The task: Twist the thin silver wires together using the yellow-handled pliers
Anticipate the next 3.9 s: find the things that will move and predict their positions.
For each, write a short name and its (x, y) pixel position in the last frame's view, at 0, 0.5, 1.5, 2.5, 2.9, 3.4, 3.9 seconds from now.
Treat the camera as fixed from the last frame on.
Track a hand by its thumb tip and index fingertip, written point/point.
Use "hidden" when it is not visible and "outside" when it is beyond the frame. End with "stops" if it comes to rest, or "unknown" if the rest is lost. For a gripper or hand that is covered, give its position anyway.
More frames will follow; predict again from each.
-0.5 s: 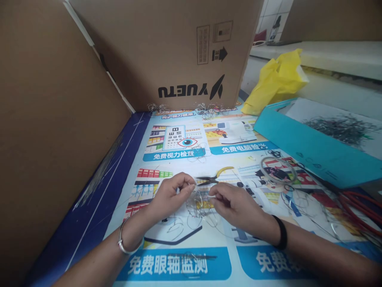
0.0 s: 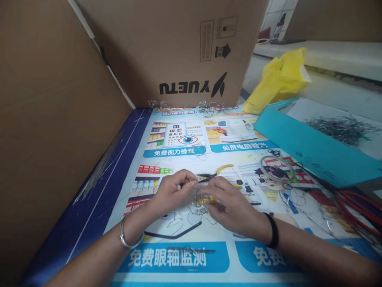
right hand: (211, 203)/(199, 194) (211, 200)/(203, 201) (213, 198)/(205, 194) (203, 201)/(198, 199) (205, 201)/(199, 201) (209, 199)/(201, 196) (214, 191)/(210, 192)

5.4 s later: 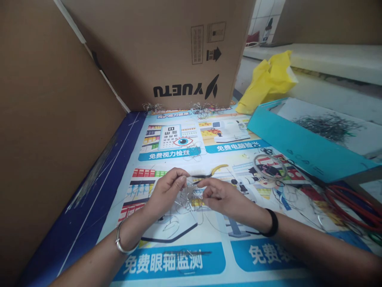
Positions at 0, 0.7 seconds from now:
right hand: (205, 201)/(198, 188) (210, 193)/(204, 191)

